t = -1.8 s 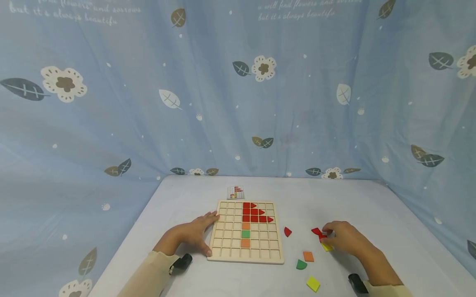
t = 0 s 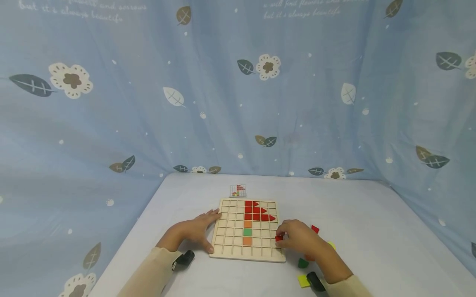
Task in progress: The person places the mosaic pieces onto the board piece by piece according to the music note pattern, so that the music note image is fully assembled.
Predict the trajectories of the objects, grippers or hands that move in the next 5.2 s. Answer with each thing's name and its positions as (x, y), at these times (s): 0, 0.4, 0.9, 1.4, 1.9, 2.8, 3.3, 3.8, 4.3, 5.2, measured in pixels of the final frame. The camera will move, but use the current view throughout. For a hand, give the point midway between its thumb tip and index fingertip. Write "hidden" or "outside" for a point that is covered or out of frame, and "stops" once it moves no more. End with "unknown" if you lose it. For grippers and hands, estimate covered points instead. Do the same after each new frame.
red quarter-circle tile: (279, 238) (260, 241) (250, 247) (246, 251) stops
red quarter-circle tile: (315, 229) (315, 229) (315, 229) (315, 229) (315, 229) (315, 229) (315, 229) (317, 227) (316, 228) (300, 228)
right hand: (275, 246) (256, 249) (245, 257) (245, 257) (243, 256) (298, 235) (314, 232) (315, 233) (314, 236) (298, 233)

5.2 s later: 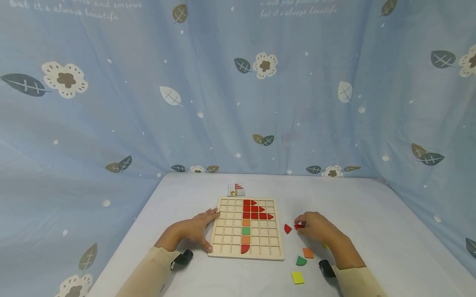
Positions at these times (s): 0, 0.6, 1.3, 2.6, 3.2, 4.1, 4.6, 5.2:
red quarter-circle tile: (298, 226) (267, 226) (241, 227) (237, 231) stops
red quarter-circle tile: (288, 229) (288, 229) (288, 229) (288, 229) (288, 229) (287, 229) (275, 225) (249, 226)
right hand: (296, 231) (262, 233) (236, 234) (240, 229) (274, 221) (288, 234) (274, 230) (247, 230)

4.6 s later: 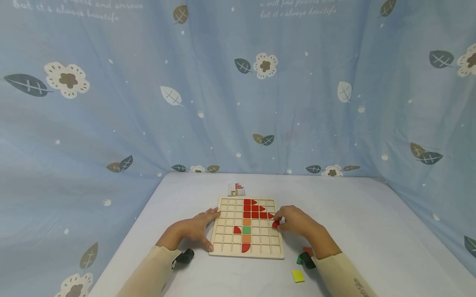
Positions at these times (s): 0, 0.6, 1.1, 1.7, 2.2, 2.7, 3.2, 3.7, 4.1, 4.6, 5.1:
red quarter-circle tile: (276, 224) (250, 225) (233, 228) (229, 229) stops
yellow square tile: (328, 242) (328, 242) (328, 242) (328, 242) (328, 242) (328, 242) (328, 242) (328, 242) (328, 242) (320, 239) (291, 232)
right hand: (274, 229) (248, 229) (231, 232) (226, 235) (226, 235) (238, 231) (269, 233) (303, 235) (324, 244) (321, 244) (289, 236)

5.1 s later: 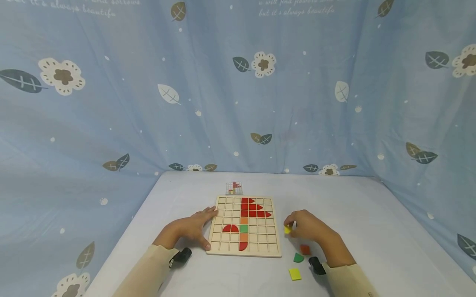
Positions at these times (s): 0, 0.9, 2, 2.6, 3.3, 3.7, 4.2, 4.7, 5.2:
yellow square tile: (288, 230) (242, 235) (234, 237) stops
yellow square tile: (295, 274) (295, 274) (295, 274) (295, 274) (295, 274) (295, 274) (294, 274) (285, 265) (255, 247)
right hand: (287, 235) (239, 239) (230, 244) (242, 238) (278, 249) (287, 266) (293, 280) (284, 272) (253, 252)

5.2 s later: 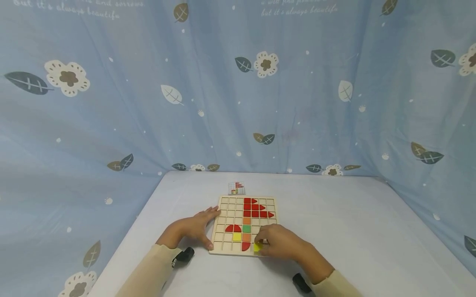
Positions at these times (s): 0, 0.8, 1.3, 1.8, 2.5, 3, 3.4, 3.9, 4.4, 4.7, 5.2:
yellow square tile: (257, 247) (237, 245) stops
orange square tile: (308, 250) (308, 250) (308, 250) hidden hidden (308, 250) (300, 243) (277, 235) (262, 232) (248, 232) (229, 236)
right hand: (255, 252) (235, 250) (232, 252) (252, 245) (294, 248) (307, 258) (297, 251) (273, 240) (257, 238) (243, 238) (224, 241)

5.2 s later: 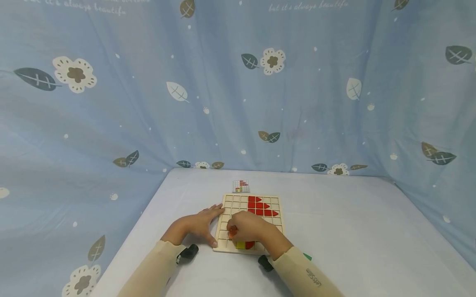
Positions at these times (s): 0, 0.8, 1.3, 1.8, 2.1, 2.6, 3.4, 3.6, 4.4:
green quarter-circle tile: (308, 257) (308, 257) (308, 257) (304, 258) (304, 256) (305, 252) (273, 239) (256, 238) hidden
right hand: (228, 239) (231, 238) (266, 243) (302, 265) (301, 257) (303, 260) (271, 245) (254, 244) unknown

